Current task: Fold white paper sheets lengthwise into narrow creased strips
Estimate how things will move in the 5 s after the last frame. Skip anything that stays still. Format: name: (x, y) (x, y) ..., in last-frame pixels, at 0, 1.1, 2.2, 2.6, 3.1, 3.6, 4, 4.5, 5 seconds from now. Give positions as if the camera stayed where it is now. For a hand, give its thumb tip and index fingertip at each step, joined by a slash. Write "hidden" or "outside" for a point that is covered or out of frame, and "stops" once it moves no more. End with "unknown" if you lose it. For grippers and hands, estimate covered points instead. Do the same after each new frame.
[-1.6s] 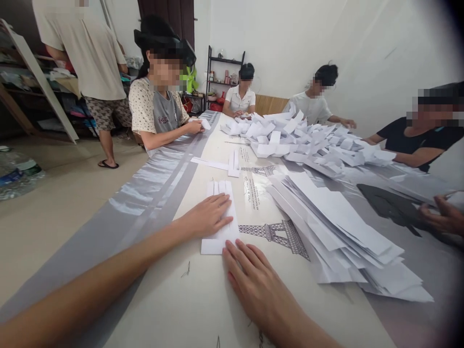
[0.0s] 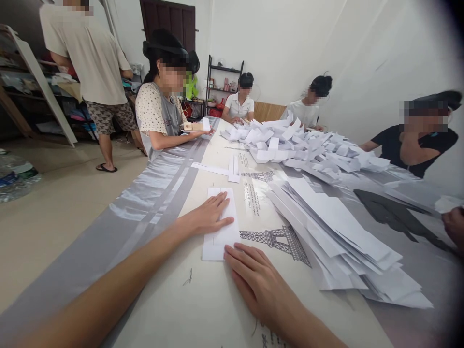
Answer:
left hand: (233, 220)/(231, 201) (228, 199)/(233, 195) (231, 257)/(230, 249) (230, 252)/(234, 250) (232, 259)/(232, 251) (235, 273)/(235, 262) (227, 268)/(232, 267) (232, 260)/(227, 264) (226, 264)/(231, 265)
right hand: (238, 271)/(223, 257) (238, 286)/(221, 256) (245, 253)/(247, 261) (247, 253)/(249, 260) (253, 261)/(238, 258) (260, 278)/(236, 256) (261, 280)/(239, 256) (242, 258)/(245, 269) (244, 256)/(236, 264)

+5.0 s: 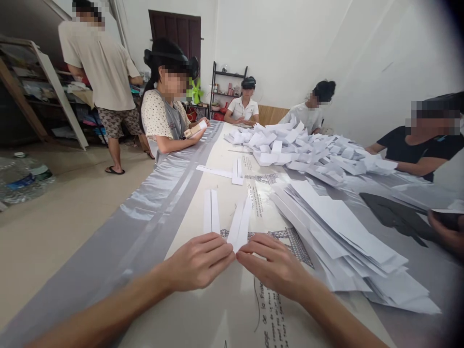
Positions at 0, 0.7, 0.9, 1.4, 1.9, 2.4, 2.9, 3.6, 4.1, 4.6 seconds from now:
folded white paper strip with end tab: (240, 224) (236, 226) (238, 227) (233, 227) (218, 230) (197, 205) (201, 206) (179, 198) (193, 190) (215, 181)
folded white paper strip with end tab: (212, 222) (212, 222) (212, 222) (212, 222) (212, 222) (212, 222) (212, 222) (208, 232) (192, 254) (185, 249)
folded white paper strip with end tab: (238, 170) (238, 170) (238, 170) (238, 170) (238, 170) (234, 172) (210, 183) (216, 176) stops
left hand: (230, 260)/(235, 262) (225, 259)/(228, 262) (226, 262)/(229, 265) (220, 260)/(217, 264) (207, 227)/(215, 230) (186, 210)/(197, 210) (189, 210)/(199, 213) (188, 200)/(189, 203) (204, 198)/(201, 204) (228, 188)/(226, 189)
right hand: (246, 254)/(239, 261) (250, 257)/(242, 268) (246, 257)/(240, 268) (241, 259)/(237, 270) (251, 261)/(242, 264) (239, 183)/(231, 176) (237, 190)/(225, 190) (219, 230)/(210, 222) (209, 263)/(202, 250) (223, 241)/(215, 238)

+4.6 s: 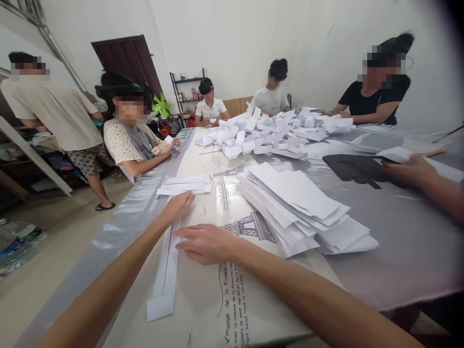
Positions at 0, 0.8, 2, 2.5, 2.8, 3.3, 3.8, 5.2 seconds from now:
folded white paper strip with end tab: (168, 264) (155, 277) stops
long white paper sheet: hidden (292, 189) (194, 245) (196, 241) (196, 244) (193, 247) (194, 249) (184, 274)
left hand: (194, 195)/(196, 196) (179, 223)/(187, 213) (151, 215)/(178, 214) (169, 223)/(175, 226) (166, 222)/(175, 227) (162, 226)/(163, 214) (160, 223)/(162, 222) (170, 270)/(164, 288)
right hand: (188, 247)/(182, 247) (271, 189)/(269, 189) (193, 223)/(197, 233) (199, 222)/(190, 211) (188, 245)/(186, 222) (195, 245)/(180, 236) (191, 237)/(182, 241) (208, 252)/(211, 259)

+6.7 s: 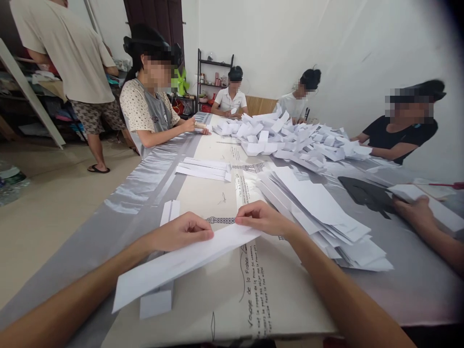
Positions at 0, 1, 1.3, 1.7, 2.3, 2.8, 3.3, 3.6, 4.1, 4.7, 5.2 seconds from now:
long white paper sheet: (190, 259) (227, 197) (234, 198) (238, 193) (247, 201) (251, 205) (229, 226) (215, 247) (207, 254) (205, 255) (202, 258)
left hand: (215, 237)/(201, 249) (209, 208)/(206, 218) (219, 224)/(221, 226) (223, 227)/(230, 222) (224, 229)/(223, 240) (225, 242)/(207, 246) (225, 228)/(218, 241) (226, 228)/(214, 241) (224, 226)/(219, 241) (222, 225)/(211, 241) (226, 227)/(212, 242)
right hand: (238, 219)/(240, 229) (255, 185)/(242, 192) (242, 194)/(238, 202) (243, 191)/(235, 196) (246, 193)/(248, 191) (259, 184)/(260, 183) (249, 189)/(249, 193) (234, 197)/(236, 204) (242, 194)/(242, 203) (237, 204)/(247, 213) (233, 205)/(247, 218)

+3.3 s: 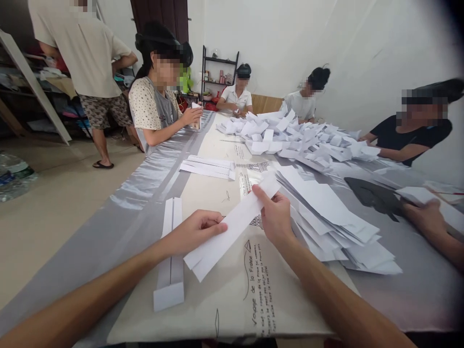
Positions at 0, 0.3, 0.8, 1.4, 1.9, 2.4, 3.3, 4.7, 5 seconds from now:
long white paper sheet: (233, 224) (219, 244) (211, 251) (209, 252) (206, 255) (207, 261) (230, 224) (241, 228) (241, 215)
left hand: (229, 226)/(222, 238) (231, 226)/(218, 239) (229, 224)/(223, 238) (227, 223)/(215, 238) (230, 225)/(216, 239) (232, 235)/(222, 246) (228, 233)/(217, 246) (227, 258)/(216, 270) (231, 240)/(228, 252)
right hand: (254, 188)/(254, 192) (239, 196)/(240, 202) (247, 192)/(246, 202) (242, 202)/(252, 212) (237, 203)/(252, 216) (233, 205)/(229, 209) (252, 189)/(251, 195) (270, 184)/(271, 188) (259, 187)/(258, 191)

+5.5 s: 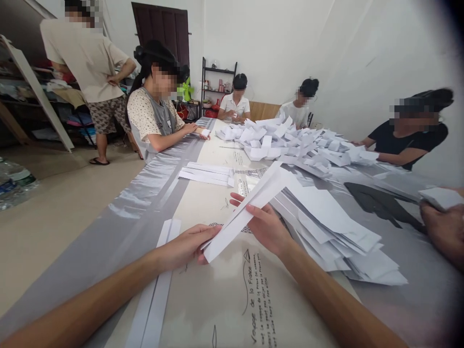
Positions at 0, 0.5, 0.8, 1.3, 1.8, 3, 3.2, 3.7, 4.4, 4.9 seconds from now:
long white paper sheet: (245, 212) (244, 210) (245, 207) (251, 205) (247, 210) (243, 217) (242, 218) (232, 227) (207, 238) (204, 246)
left hand: (224, 225)/(211, 251) (227, 227)/(232, 236) (228, 233)/(227, 247) (223, 226)/(223, 233) (224, 232)/(220, 244) (220, 227)/(220, 243) (220, 226)/(212, 248) (218, 231)/(209, 251) (217, 230)/(203, 247) (220, 247)/(210, 254)
right hand: (246, 204)/(240, 202) (244, 202)/(243, 205) (241, 204)/(250, 207) (241, 204)/(243, 208) (235, 208)/(240, 224) (235, 216)/(234, 218) (235, 216)/(235, 220) (242, 214)/(238, 215) (249, 210)/(248, 215) (243, 225)/(241, 226)

